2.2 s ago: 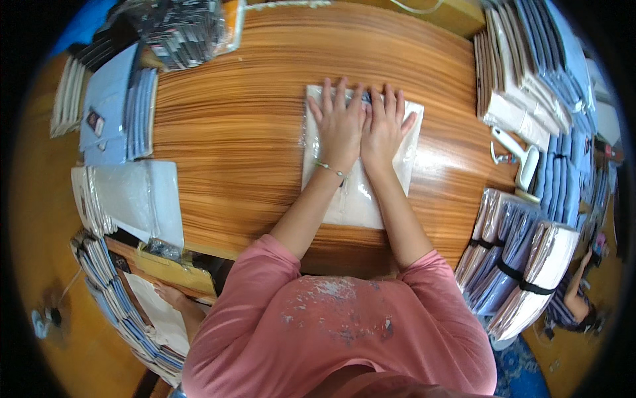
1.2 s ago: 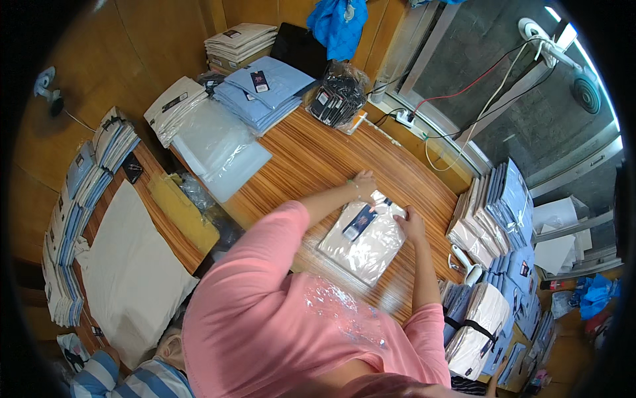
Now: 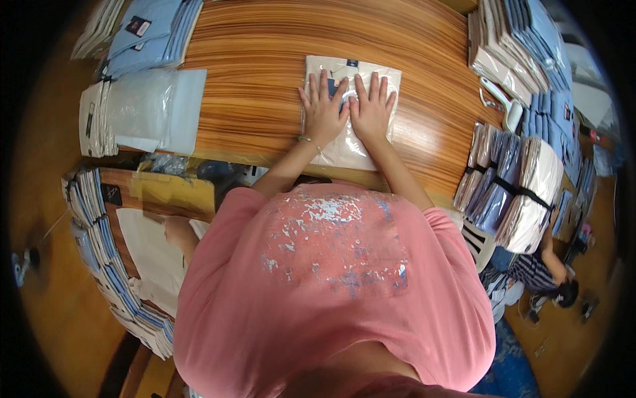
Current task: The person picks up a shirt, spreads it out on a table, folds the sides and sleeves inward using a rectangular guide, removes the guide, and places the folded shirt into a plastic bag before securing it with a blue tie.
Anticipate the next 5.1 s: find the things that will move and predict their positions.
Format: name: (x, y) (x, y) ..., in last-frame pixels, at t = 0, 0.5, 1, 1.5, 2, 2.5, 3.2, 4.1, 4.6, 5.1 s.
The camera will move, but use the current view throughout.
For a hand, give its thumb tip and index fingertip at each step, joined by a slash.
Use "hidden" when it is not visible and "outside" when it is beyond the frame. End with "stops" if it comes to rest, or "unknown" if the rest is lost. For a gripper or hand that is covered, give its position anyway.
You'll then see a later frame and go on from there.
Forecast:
blue fabric tie: hidden hidden hidden hidden hidden hidden (336, 46) (288, 106) (282, 108) (283, 109)
small thread snips: (489, 100) (489, 100) (489, 100) (489, 100) (489, 100) (489, 100) (489, 100) (489, 100) (473, 94) (340, 121)
left hand: (349, 103)/(346, 79) (354, 99)/(342, 76) (190, 158)/(192, 156) (185, 151)/(180, 149) (190, 140)/(190, 142) (193, 155)/(193, 157) (244, 61)/(246, 66) (231, 120)/(227, 128) (212, 129)/(210, 138) (208, 133)/(211, 136)
right hand: (352, 98)/(358, 76) (357, 93)/(363, 72) (318, 104)/(312, 93) (284, 120)/(276, 116) (282, 120)/(275, 118) (251, 131)/(241, 120) (433, 64)/(431, 56) (459, 89)/(468, 90) (467, 90)/(478, 91) (347, 98)/(340, 97)

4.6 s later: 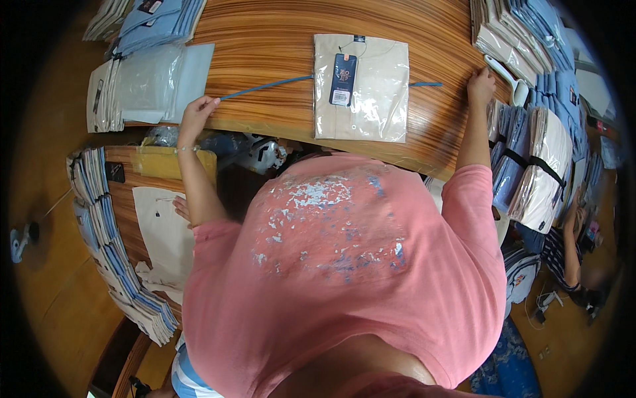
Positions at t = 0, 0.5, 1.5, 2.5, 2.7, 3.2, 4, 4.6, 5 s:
small thread snips: (479, 73) (343, 81) (245, 122) (476, 82) stops
cream shirt in clear plastic bag: (100, 18) (100, 18) (100, 18) (100, 18) (100, 18) (107, 4) (106, 6) (74, 40) (208, 8)
left hand: (217, 99)/(215, 109) (213, 102)/(217, 106) (217, 116)/(219, 119) (109, 24)/(112, 24) (96, 33)/(102, 29) (106, 12)/(111, 13) (101, 18)/(109, 14) (78, 63)/(82, 57) (166, 48)/(177, 39)
right hand: (472, 70)/(484, 71) (351, 63)/(344, 66) (239, 92)/(238, 99) (449, 69)/(467, 66) (452, 79)/(468, 74) (481, 111)/(489, 111) (491, 112)/(493, 110) (493, 85)/(495, 79) outside

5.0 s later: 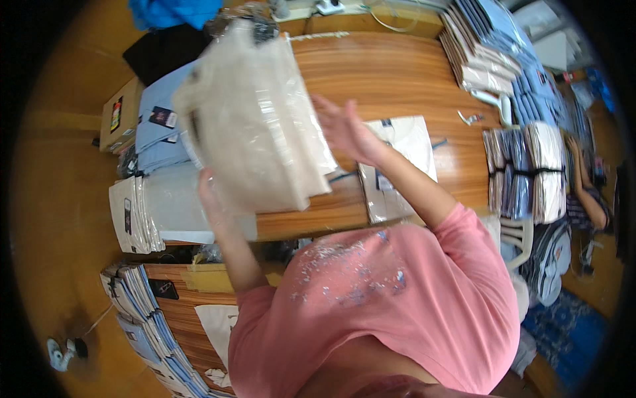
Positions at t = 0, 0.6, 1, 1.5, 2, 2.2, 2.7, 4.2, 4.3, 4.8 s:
cream shirt in clear plastic bag: (237, 124) (287, 130) (372, 140) (390, 160) (398, 167) (398, 167) (398, 167) hidden hidden hidden
cream shirt in clear plastic bag: hidden hidden (283, 149) (283, 149) (279, 140) (265, 163) (281, 190) (429, 194) stops
cream shirt in clear plastic bag: hidden hidden hidden hidden (329, 145) (329, 145) (329, 145) (272, 171) (274, 171) (357, 154)
left hand: (202, 170)/(208, 159) (255, 144)/(240, 133) (315, 122)/(320, 112) (357, 157)/(344, 138) (299, 179)/(284, 174) (295, 197)/(286, 195) (267, 217)/(260, 203) (284, 203)/(279, 202) (272, 199)/(271, 195) (316, 181)/(296, 153)
right hand: (347, 99)/(317, 97) (316, 115)/(321, 101) (412, 75)/(383, 74) (415, 142)/(418, 130) (437, 130)/(438, 117) (438, 128)/(436, 117) (440, 136)/(432, 129) (456, 143)/(454, 130) (453, 140)/(449, 128) (441, 111)/(428, 98)

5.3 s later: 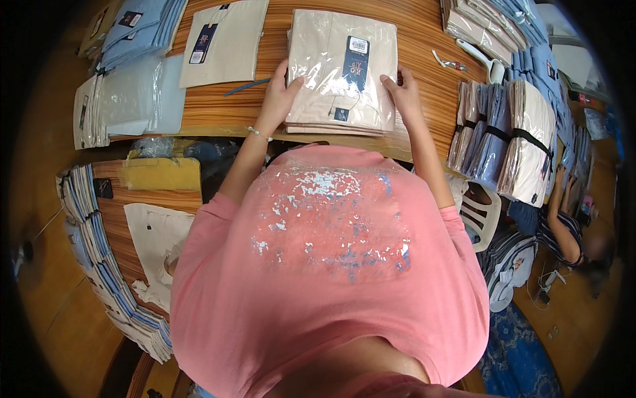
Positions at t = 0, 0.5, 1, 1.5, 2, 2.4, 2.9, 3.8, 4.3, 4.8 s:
cream shirt in clear plastic bag: (225, 43) (216, 45) (207, 19) (328, 54) (340, 79) stops
left hand: (303, 83)/(294, 65) (199, 35)/(182, 36) outside (258, 12)/(261, 9) (297, 54)/(280, 47) (288, 84)/(287, 82) (304, 6)/outside (327, 29)/(320, 18) (327, 32)/(320, 20) (327, 33)/(323, 23)
right hand: (381, 80)/(388, 70) (409, 90)/(415, 77) (404, 53)/(408, 38) (391, 31)/(404, 11) (389, 62)/(404, 48) (397, 84)/(399, 83) (369, 28)/(379, 6) (333, 35)/(334, 21) (333, 37)/(333, 23) (334, 39)/(334, 26)

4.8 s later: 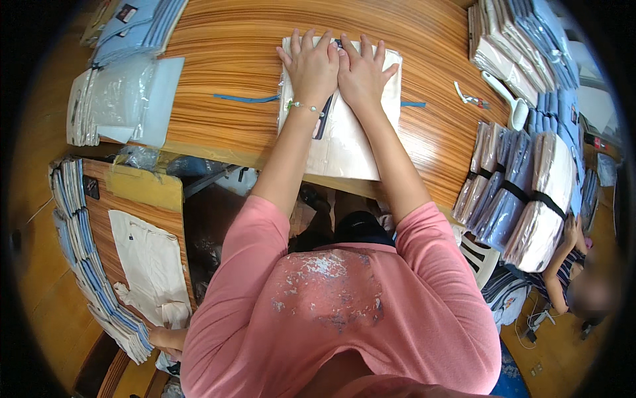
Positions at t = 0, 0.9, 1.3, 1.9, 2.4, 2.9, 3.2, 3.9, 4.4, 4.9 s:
left hand: (334, 46)/(330, 32) (338, 46)/(334, 31) (338, 44)/(336, 29) (336, 39)/(328, 25) (345, 33)/(329, 16) (352, 61)/(345, 48) (288, 25)/(292, 41) (265, 138)/(273, 129) (245, 101)/(244, 86) (234, 106)/(230, 104)
right hand: (341, 53)/(343, 37) (342, 48)/(345, 34) (343, 46)/(344, 32) (347, 39)/(355, 26) (364, 28)/(367, 16) (371, 55)/(383, 52) (426, 57)/(411, 65) (402, 143)/(393, 129) (415, 116)/(419, 99) (434, 123)/(434, 124)

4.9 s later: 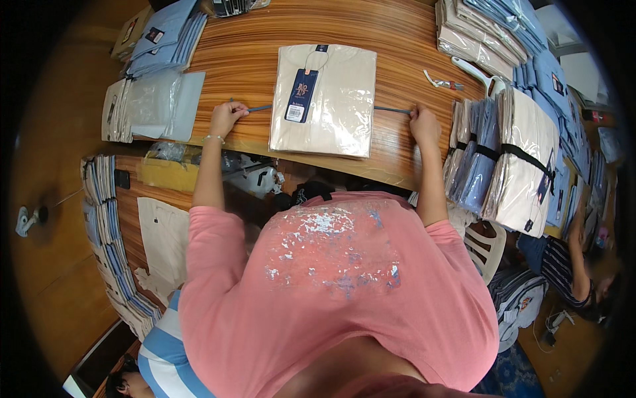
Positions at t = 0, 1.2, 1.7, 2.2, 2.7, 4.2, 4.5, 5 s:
blue fabric tie: (260, 108) (287, 95) (287, 86) (318, 98) (318, 100) (339, 94) (334, 93) (344, 99)
left hand: (248, 111)/(244, 110) (329, 107)/(327, 103) (331, 104)/(334, 95) (335, 96)/(333, 89) (338, 104)/(338, 78) (338, 95)/(332, 90) (335, 91)/(328, 89) (329, 66)/(327, 87)
right hand: (414, 113)/(416, 114) (332, 102)/(334, 97) (307, 81)/(312, 80) (336, 86)/(337, 89) (338, 88)/(339, 77) (363, 91)/(360, 96) (374, 109)/(375, 115) (382, 113)/(383, 116)

